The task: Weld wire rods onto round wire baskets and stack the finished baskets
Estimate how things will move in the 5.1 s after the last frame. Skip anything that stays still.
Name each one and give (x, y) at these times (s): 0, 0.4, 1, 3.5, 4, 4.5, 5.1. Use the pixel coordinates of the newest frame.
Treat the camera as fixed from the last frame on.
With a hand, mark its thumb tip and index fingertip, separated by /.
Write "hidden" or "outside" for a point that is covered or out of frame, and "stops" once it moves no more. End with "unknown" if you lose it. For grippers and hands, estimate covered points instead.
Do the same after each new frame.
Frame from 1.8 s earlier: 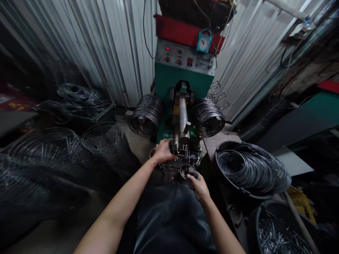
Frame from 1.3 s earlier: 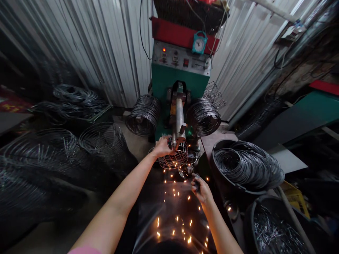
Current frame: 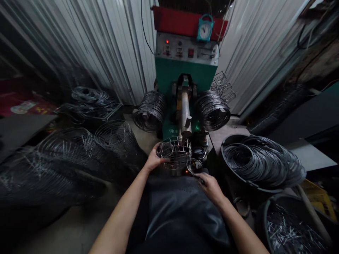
round wire basket: (175, 153) (178, 167) (180, 170) (181, 148) (175, 148) (177, 163) (181, 165)
bunch of short wire rods: (201, 181) (188, 164) (191, 174) (203, 183) (205, 179) (201, 184) (186, 168)
left hand: (170, 158)/(163, 143) (174, 175)/(176, 151) (178, 177)/(179, 154) (178, 150)/(170, 134) (171, 156)/(161, 143) (173, 171)/(165, 152) (178, 171)/(177, 151)
right hand: (196, 181)/(192, 177) (186, 169)/(184, 165) (187, 174)/(181, 171) (201, 177)/(201, 176) (206, 174)/(205, 174) (196, 184)/(193, 181) (184, 169)/(179, 169)

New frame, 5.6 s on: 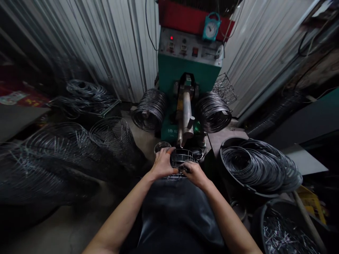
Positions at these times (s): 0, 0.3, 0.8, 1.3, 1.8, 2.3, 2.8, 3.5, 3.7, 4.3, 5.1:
round wire basket: (179, 162) (181, 158) (178, 155) (179, 150) (181, 157) (181, 159) (177, 159) (180, 159) (180, 160) (179, 157) (170, 176)
bunch of short wire rods: (185, 169) (185, 160) (185, 153) (201, 186) (209, 199) (208, 200) (205, 203) (214, 184) hidden hidden hidden
left hand: (176, 169)/(176, 148) (177, 162)/(175, 143) (179, 155)/(174, 138) (179, 148)/(172, 133) (179, 158)/(175, 140) (178, 160)/(171, 140) (170, 166)/(158, 147) (179, 162)/(175, 141) (180, 149)/(176, 141) (177, 140)/(172, 142) (155, 174)/(158, 171)
right hand: (182, 170)/(178, 169) (184, 162)/(179, 161) (183, 155)/(181, 152) (199, 185)/(200, 182) (209, 190)/(209, 189) (203, 196)/(201, 193) (206, 203)/(201, 197) (209, 180)/(207, 182) (202, 154)/(199, 153) (186, 141)/(186, 144) (189, 147)/(190, 149)

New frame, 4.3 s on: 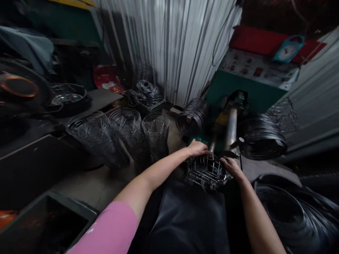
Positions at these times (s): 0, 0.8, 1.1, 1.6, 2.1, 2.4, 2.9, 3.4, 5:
round wire basket: (206, 171) (195, 187) (152, 157) (156, 122) (155, 125) stops
round wire grid frame: (208, 171) (210, 176) (212, 174) (194, 184) (196, 180) (195, 180) (184, 220) (190, 219) (189, 212)
left hand: (211, 154)/(204, 154) (184, 178)/(186, 177) (156, 143)/(158, 143) (157, 129)/(158, 131) (153, 131)/(154, 133) (167, 139)/(168, 135) (187, 198)/(186, 182) (188, 206)/(189, 190) (184, 196)/(184, 181)
right hand: (219, 158)/(218, 161) (221, 167)/(220, 168) (221, 171)/(219, 173) (209, 182)/(207, 184) (207, 180)/(205, 183) (216, 186)/(212, 186) (218, 230)/(214, 235) (305, 226)/(304, 226) outside/(338, 183)

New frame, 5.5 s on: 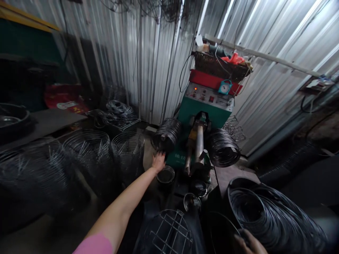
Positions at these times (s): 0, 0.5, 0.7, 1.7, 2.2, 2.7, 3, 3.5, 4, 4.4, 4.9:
round wire grid frame: (171, 234) (171, 234) (171, 234) (164, 246) (165, 242) (165, 243) (165, 243) (164, 243) (165, 243) stops
large wire ring: (225, 231) (221, 237) (231, 244) outside (163, 251) (164, 251) (164, 251) (163, 251) (164, 249) (165, 252) (164, 253)
thin wire ring: (159, 143) (160, 147) (156, 145) (128, 229) (130, 230) (131, 231) (130, 232) (124, 237) (124, 237) (131, 235) (133, 229)
left hand: (165, 160)/(166, 152) (164, 163)/(167, 158) (161, 147)/(161, 143) (149, 227)/(152, 220) (147, 227)/(150, 219) (148, 227)/(152, 218) (148, 232)/(150, 217) outside/(147, 225) outside/(147, 223) outside/(146, 224) (150, 226)/(151, 216)
right hand: (237, 235)/(236, 233) (237, 240)/(234, 236) (241, 240)/(237, 232) (188, 239)/(185, 238) (188, 240)/(187, 231) (187, 237)/(183, 229) (187, 237)/(184, 229) (185, 245)/(185, 233) (184, 248)/(185, 234) (186, 247)/(187, 233) (190, 241)/(189, 233)

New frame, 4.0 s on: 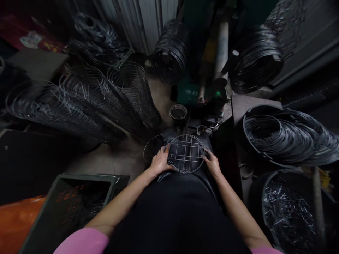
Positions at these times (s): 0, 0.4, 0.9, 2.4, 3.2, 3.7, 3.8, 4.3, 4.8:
thin wire ring: (156, 150) (160, 148) (160, 145) (150, 132) (195, 133) (188, 149) stops
left hand: (176, 169)/(170, 143) (168, 162)/(169, 143) (173, 144)/(172, 138) (156, 129)/(152, 121) (178, 130)/(180, 124) (174, 146)/(174, 138) (174, 148)/(174, 139) (182, 162)/(176, 141) (181, 160)/(174, 137)
right hand: (201, 155)/(201, 148) (202, 154)/(202, 148) (206, 151)/(205, 147) (211, 148)/(209, 147) (210, 144)/(204, 142) (206, 146)/(202, 141) (206, 146)/(202, 141) (204, 150)/(203, 144) unknown

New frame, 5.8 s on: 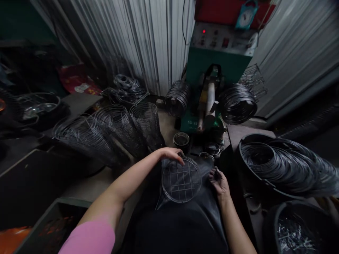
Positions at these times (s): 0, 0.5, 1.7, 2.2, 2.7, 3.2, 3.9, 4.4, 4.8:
round wire grid frame: (182, 179) (191, 148) (198, 153) (198, 153) (199, 147) (198, 144) (198, 139) (200, 135) (198, 138)
left hand: (185, 164)/(185, 159) (187, 157)/(188, 139) (195, 158)/(197, 144) (194, 157)/(196, 143) (194, 152)/(197, 138) (195, 144)/(197, 133) (199, 139)/(198, 128) (200, 134)/(199, 125) (175, 142)/(172, 143)
right hand: (217, 169)/(216, 169) (216, 175)/(214, 174) (202, 156)/(197, 154) (200, 159)/(196, 152) (200, 152)/(197, 150) (201, 145)/(198, 143) (205, 138)/(203, 135) (208, 134)/(206, 135) (221, 170)/(223, 173)

